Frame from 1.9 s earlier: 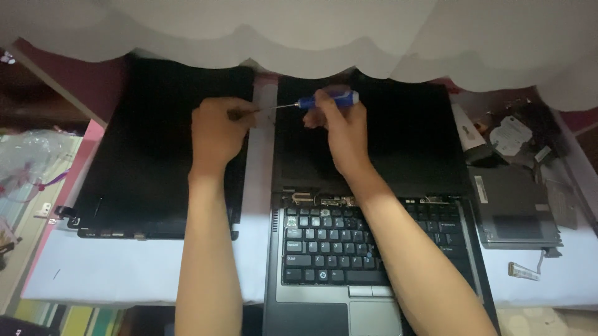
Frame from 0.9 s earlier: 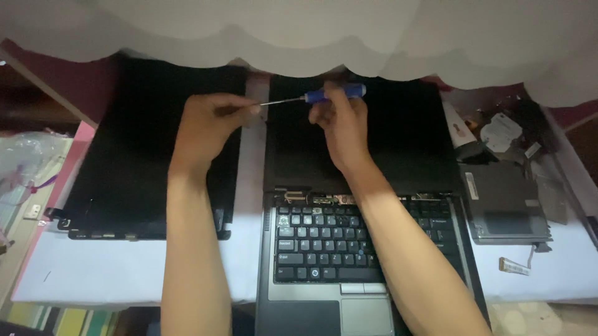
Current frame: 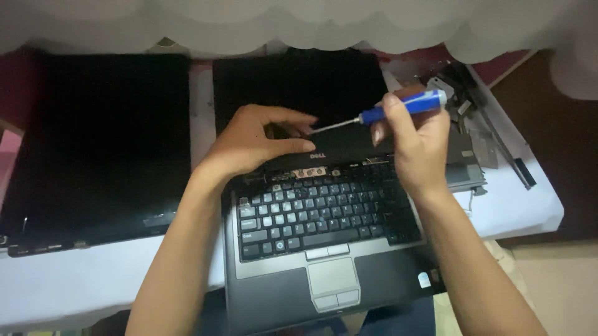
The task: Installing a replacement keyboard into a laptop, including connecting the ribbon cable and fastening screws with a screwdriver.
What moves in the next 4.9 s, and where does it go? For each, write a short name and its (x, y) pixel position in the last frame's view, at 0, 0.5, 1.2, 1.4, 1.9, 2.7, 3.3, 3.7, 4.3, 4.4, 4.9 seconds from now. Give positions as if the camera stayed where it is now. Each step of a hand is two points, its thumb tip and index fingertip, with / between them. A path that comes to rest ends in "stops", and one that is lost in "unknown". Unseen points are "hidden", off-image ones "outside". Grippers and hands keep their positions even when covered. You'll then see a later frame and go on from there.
blue-handled screwdriver: (376, 115) (345, 130) (349, 134) (347, 134) (338, 132) (410, 128) (403, 128) (397, 129) (403, 121) (401, 122) (397, 132)
left hand: (310, 144)/(314, 120) (302, 178)/(294, 162) (300, 173)/(298, 152) (298, 174)/(297, 153) (300, 175)/(298, 154) (301, 176)/(299, 155) (299, 177)/(298, 156) (301, 179)/(299, 158) (397, 149)/(403, 99) (400, 145)/(399, 106) (423, 164)/(420, 97)
right hand: (385, 98)/(380, 107) (331, 126)/(340, 132) (338, 130)/(345, 136) (338, 129)/(345, 138) (324, 130)/(332, 135) (399, 126)/(422, 146) (391, 128)/(409, 144) (373, 134)/(417, 148) (372, 124)/(416, 132) (397, 139)/(408, 91) (389, 135)/(404, 118)

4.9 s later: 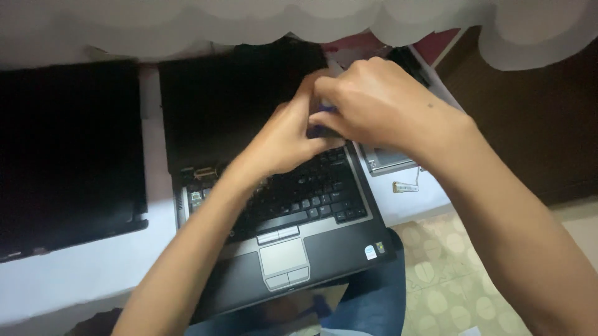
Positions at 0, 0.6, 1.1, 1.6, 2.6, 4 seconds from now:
blue-handled screwdriver: (321, 114) (325, 114) (327, 114) (331, 111) (340, 116) (354, 177)
left hand: (345, 141)/(336, 80) (329, 133)/(324, 95) (335, 132)/(328, 112) (349, 143)/(334, 101) (303, 191)/(311, 160) (310, 192)/(308, 165)
right hand: (315, 118)/(329, 101) (302, 108)/(335, 100) (326, 120)/(317, 101) (322, 114)/(331, 98) (335, 113)/(348, 101) (357, 188)/(369, 179)

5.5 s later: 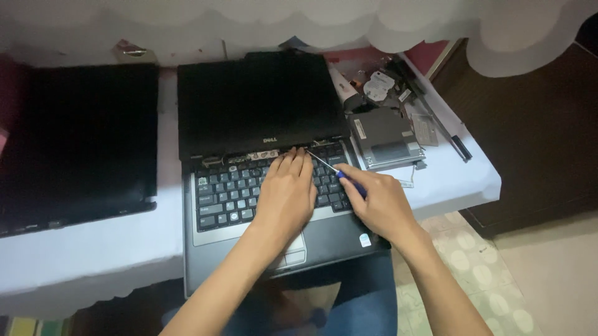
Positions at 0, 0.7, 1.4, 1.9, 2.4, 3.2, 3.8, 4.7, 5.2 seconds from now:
blue-handled screwdriver: (342, 175) (337, 167) (343, 150) (341, 153) (335, 157) (344, 144) (347, 145) (338, 156) (338, 160)
right hand: (342, 180)/(336, 168) (343, 174)/(333, 161) (349, 153)/(327, 151) (348, 156)/(331, 152) (344, 162)/(326, 154) (348, 146)/(328, 148) (349, 147)/(331, 144) (330, 154)/(316, 151) (328, 161)/(319, 155)

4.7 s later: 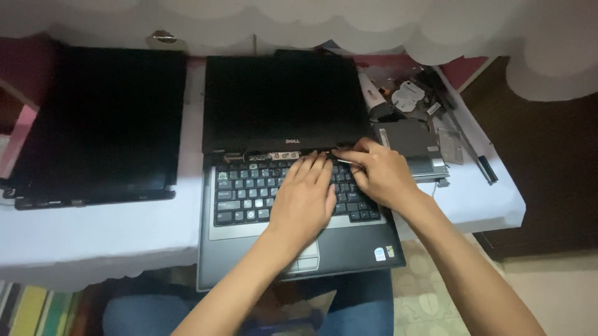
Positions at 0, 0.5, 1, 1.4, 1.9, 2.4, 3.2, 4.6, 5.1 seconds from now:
blue-handled screwdriver: (359, 165) (359, 169) (475, 164) (471, 182) (457, 173) stops
long gray hinge cover strip: (464, 135) (464, 135) (464, 135) (464, 135) (464, 135) (465, 134) (338, 162) (272, 151) (285, 152)
left hand: (334, 185)/(330, 162) (334, 186)/(331, 161) (337, 188)/(334, 160) (338, 189)/(334, 159) (186, 193)/(183, 160) (144, 207)/(136, 182) (217, 170)/(217, 142) (238, 154)/(239, 142) (234, 156)/(217, 125)
right hand: (352, 163)/(337, 157) (349, 169)/(340, 162) (469, 156)/(470, 137) (461, 163)/(480, 144) (459, 174)/(469, 155) (487, 158)/(481, 149) (404, 181)/(397, 179) (324, 148)/(322, 142) (333, 149)/(346, 137)

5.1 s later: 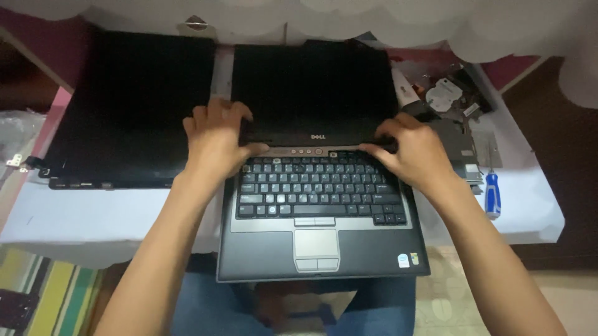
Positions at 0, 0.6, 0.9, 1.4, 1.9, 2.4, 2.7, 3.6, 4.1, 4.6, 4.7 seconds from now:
long gray hinge cover strip: (315, 150) (315, 151) (320, 147) (319, 149) (317, 154) (319, 153) (317, 154) (322, 155) (322, 162) (308, 175) (308, 175)
Dell laptop: (318, 160) (318, 160) (318, 160) (318, 160) (318, 160) (318, 160) (318, 160) (318, 160) (317, 166) (308, 179) (310, 180)
left hand: (260, 150)/(246, 117) (280, 159)/(288, 108) (318, 171)/(320, 147) (323, 178)/(318, 152) (317, 178)/(308, 155) (326, 180)/(317, 160) (334, 192)/(308, 161) (260, 238)/(235, 206) (252, 259)/(256, 254) (229, 276)/(218, 273) (224, 274)/(192, 262)
right hand: (363, 148)/(376, 136) (381, 150)/(391, 140) (396, 153)/(401, 143) (399, 152)/(400, 144) (384, 150)/(380, 145) (356, 163)/(357, 157) (331, 181)/(327, 160) (330, 188)/(324, 161) (328, 193)/(321, 160) (313, 203)/(307, 172) (311, 203)/(308, 176)

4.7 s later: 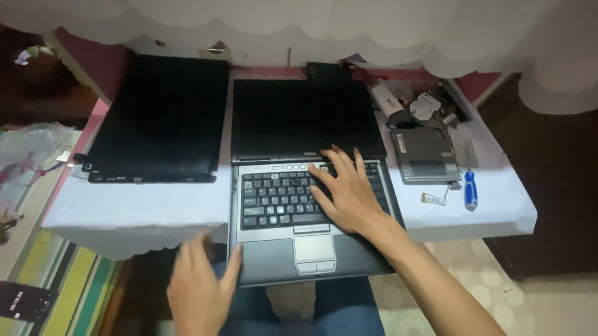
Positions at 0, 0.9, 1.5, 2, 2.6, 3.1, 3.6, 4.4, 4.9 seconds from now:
left hand: (238, 249)/(211, 240) (334, 191)/(318, 166) (337, 190)/(319, 166) (337, 189)/(321, 165) (337, 194)/(318, 166) (330, 190)/(311, 159) (331, 190)/(310, 160) (332, 186)/(312, 156) (370, 174)/(363, 143)
right hand: (312, 189)/(309, 168) (378, 165)/(370, 160) (378, 159)/(380, 141) (371, 156)/(383, 141) (368, 156)/(378, 99) (308, 127)/(292, 65) (299, 118)/(291, 73) (298, 104)/(299, 57) (299, 103)/(295, 63)

